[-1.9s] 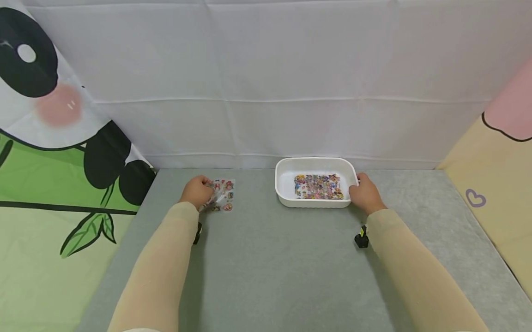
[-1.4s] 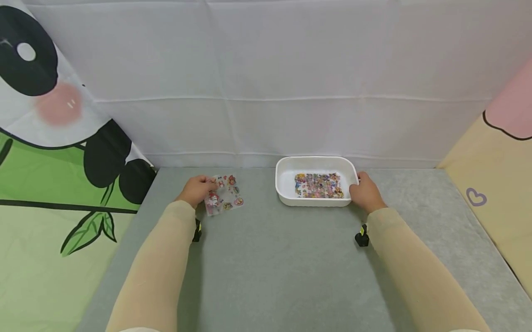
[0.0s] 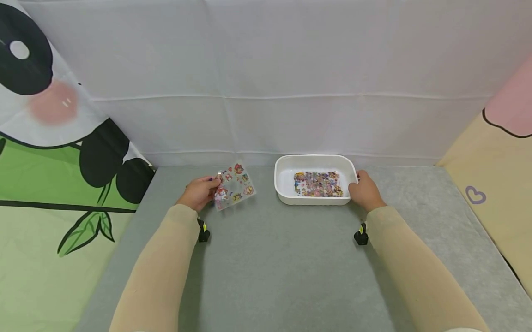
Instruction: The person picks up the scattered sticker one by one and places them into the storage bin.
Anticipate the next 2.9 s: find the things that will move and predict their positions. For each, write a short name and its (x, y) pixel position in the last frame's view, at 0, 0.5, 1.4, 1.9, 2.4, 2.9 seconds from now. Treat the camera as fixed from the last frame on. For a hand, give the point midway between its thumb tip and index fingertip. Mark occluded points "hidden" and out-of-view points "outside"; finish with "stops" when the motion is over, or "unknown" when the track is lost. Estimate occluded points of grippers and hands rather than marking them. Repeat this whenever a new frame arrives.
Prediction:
clear sticker sheet with pink and orange cartoon figures: (234, 186) (241, 185) (270, 174) (287, 173) (299, 174) (306, 175)
left hand: (215, 179) (222, 178) (251, 165) (267, 161) (279, 161) (286, 164)

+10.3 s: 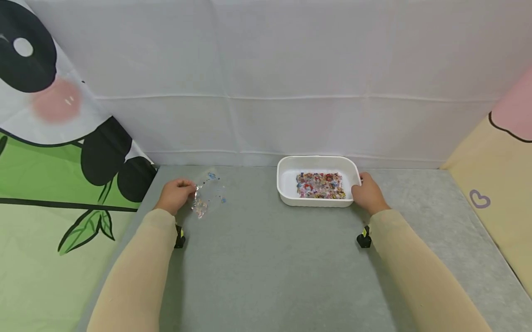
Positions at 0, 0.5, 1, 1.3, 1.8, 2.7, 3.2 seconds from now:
clear sticker sheet with small blue and pink designs: (208, 193) (212, 193) (216, 195) (219, 195) (233, 189) (259, 178) (278, 173)
left hand: (190, 187) (193, 185) (196, 187) (200, 185) (214, 178) (242, 167) (257, 162)

